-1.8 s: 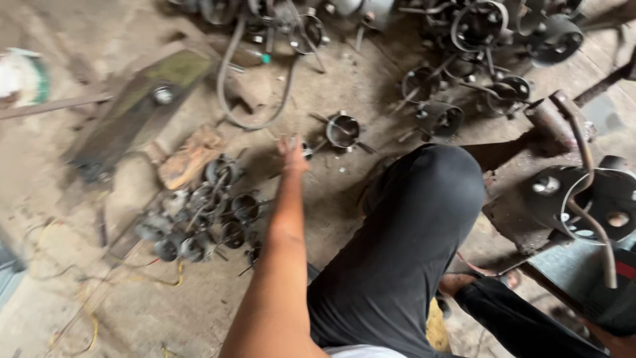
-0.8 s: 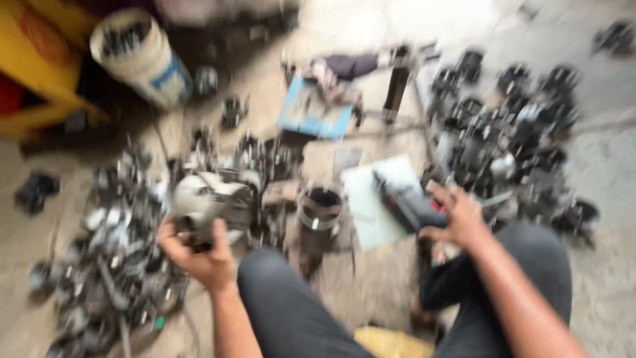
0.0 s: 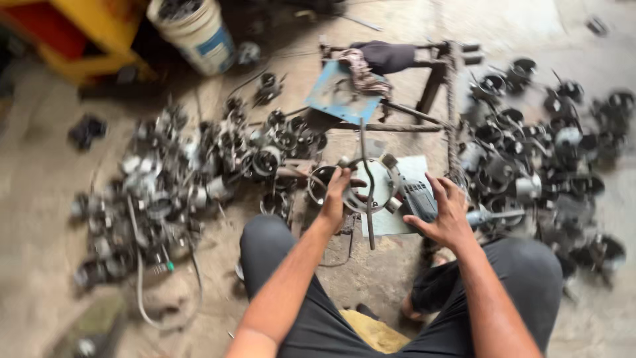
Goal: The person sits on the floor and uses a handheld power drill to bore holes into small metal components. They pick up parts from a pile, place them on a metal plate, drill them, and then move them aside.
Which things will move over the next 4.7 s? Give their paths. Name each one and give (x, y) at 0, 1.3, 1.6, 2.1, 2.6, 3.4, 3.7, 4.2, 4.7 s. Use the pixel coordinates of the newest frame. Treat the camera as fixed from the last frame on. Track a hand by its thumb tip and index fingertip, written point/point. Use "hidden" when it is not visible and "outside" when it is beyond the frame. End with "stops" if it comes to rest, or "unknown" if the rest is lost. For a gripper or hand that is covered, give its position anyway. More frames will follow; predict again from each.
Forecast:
steel cylinder part with cross rod: (367, 186) hidden (388, 199) (400, 197) (423, 192) (407, 201) (408, 204) (393, 189) (395, 194)
dark corded power drill: (417, 197) hidden (438, 200) (419, 205) (419, 205) (419, 205) (419, 205) (416, 211) (447, 183)
steel cylinder part with bent rusty rod: (322, 186) (322, 186) (322, 186) (322, 186) (332, 177) (327, 185) stops
left hand: (340, 170)/(348, 168) (379, 165)/(374, 156) (377, 183)/(372, 171) (386, 184)/(375, 166) (341, 208)/(336, 150) (353, 218)/(365, 163) (406, 237)/(419, 176) (400, 214)/(395, 160) (390, 214)/(415, 180)
right hand: (400, 221)/(424, 173) (405, 201)/(398, 172) (407, 210)/(426, 173) (419, 202)/(415, 180) (443, 198)/(428, 187) (428, 204)/(417, 186) (424, 205)/(416, 189) (410, 240)/(425, 199) (474, 223)/(493, 189)

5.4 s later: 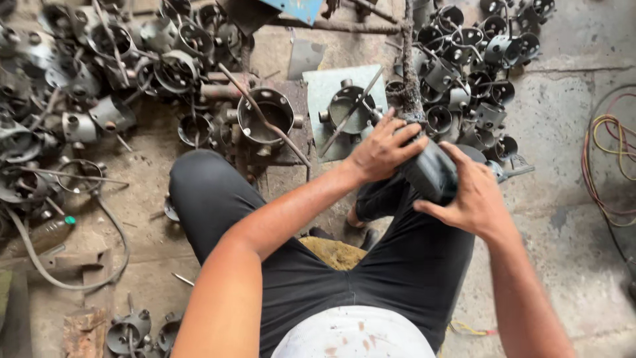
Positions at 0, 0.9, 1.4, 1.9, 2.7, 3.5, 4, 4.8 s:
dark corded power drill: (427, 166) (432, 159) (424, 157) (426, 152) (436, 135) (421, 55) (441, 54) (440, 40)
left hand: (407, 155)/(427, 140) (420, 153)/(447, 136) (421, 151)/(445, 134) (421, 154)/(443, 133) (431, 151)/(443, 115) (360, 142)/(361, 90) stops
right hand: (424, 206)/(451, 148) (450, 183)/(462, 143) (453, 183)/(460, 143) (458, 182)/(459, 139) (470, 166)/(465, 119) (437, 102)/(438, 62) (430, 104)/(428, 66) (427, 92)/(432, 52)

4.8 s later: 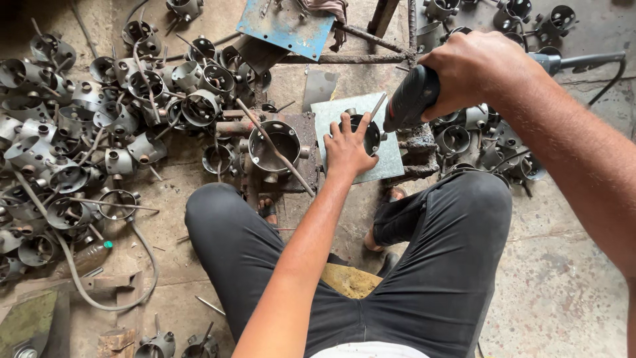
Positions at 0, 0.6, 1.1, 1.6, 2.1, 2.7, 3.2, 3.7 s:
right hand: (432, 118)/(436, 78) (432, 115)/(439, 79) (435, 112)/(442, 77) (436, 115)/(436, 81) (445, 113)/(438, 75) (439, 114)/(436, 76) (440, 116)/(437, 76) (445, 116)/(435, 78)

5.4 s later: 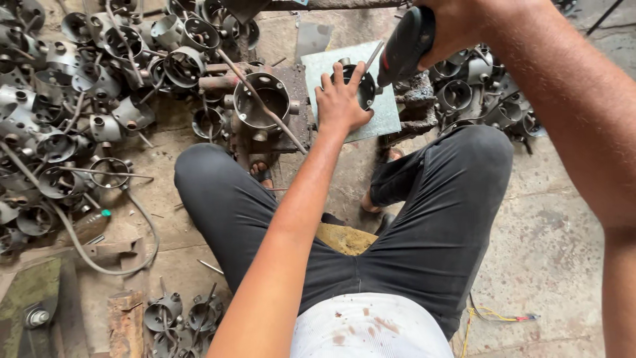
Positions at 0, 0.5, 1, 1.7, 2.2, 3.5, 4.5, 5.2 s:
steel cylinder part with cross rod: (355, 87) (354, 85) (351, 85) (354, 85) (352, 84) (349, 77) (342, 83) (342, 83)
dark corded power drill: (407, 45) (407, 44) (412, 43) (410, 38) (408, 41) (466, 21) (419, 170) (429, 156)
left hand: (367, 113)/(360, 60) (368, 113)/(359, 60) (365, 113)/(359, 60) (367, 111)/(361, 58) (368, 109)/(361, 58) (371, 94)/(328, 57) (440, 185)/(455, 181) (449, 175)/(465, 178)
right hand: (418, 62)/(413, 12) (427, 66)/(422, 16) (451, 70)/outside (433, 66)/(434, 16) (428, 65)/(431, 21) (490, 46)/outside (424, 206)/(455, 165) (427, 197)/(454, 141)

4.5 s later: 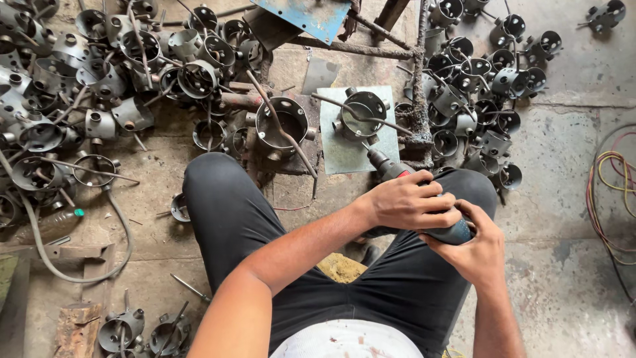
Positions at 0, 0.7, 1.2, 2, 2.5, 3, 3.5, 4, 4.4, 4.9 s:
dark corded power drill: (422, 201) (434, 188) (465, 178) (451, 155) (445, 151) (450, 146) (449, 137) (432, 85) (428, 83) (427, 82)
left hand: (441, 216)/(457, 213) (452, 208)/(468, 211) (437, 171)/(449, 144) (388, 134)/(382, 101) (383, 134)/(380, 105) (382, 133)/(384, 112) (382, 134)/(381, 106) (386, 129)/(370, 96) stops
right hand: (424, 234)/(454, 200) (429, 226)/(457, 178) (451, 205)/(482, 164) (451, 180)/(462, 138) (449, 179)/(460, 136) (450, 173)/(463, 132) (453, 168)/(467, 121) (451, 115)/(451, 60) (449, 107)/(451, 65) (450, 106)/(448, 66)

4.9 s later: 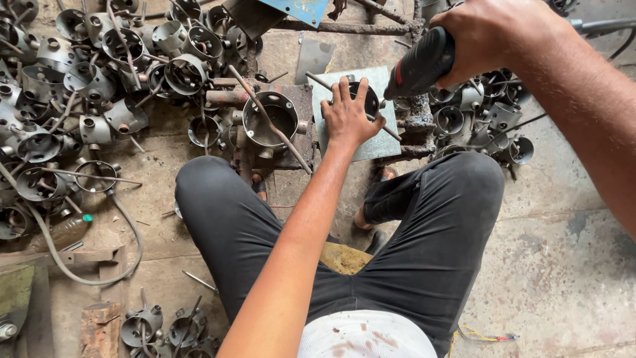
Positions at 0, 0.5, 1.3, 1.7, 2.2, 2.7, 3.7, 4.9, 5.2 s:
dark corded power drill: (422, 63) (423, 65) (422, 68) (419, 67) (419, 70) (412, 72) (414, 71) (420, 62) (419, 64)
right hand: (448, 89)/(445, 44) (448, 90)/(445, 46) (450, 88)/(440, 46) (449, 87)/(436, 45) (448, 88)/(434, 47) (444, 84)/(426, 50) (445, 86)/(433, 52) (460, 68)/(436, 25) (440, 92)/(442, 47)

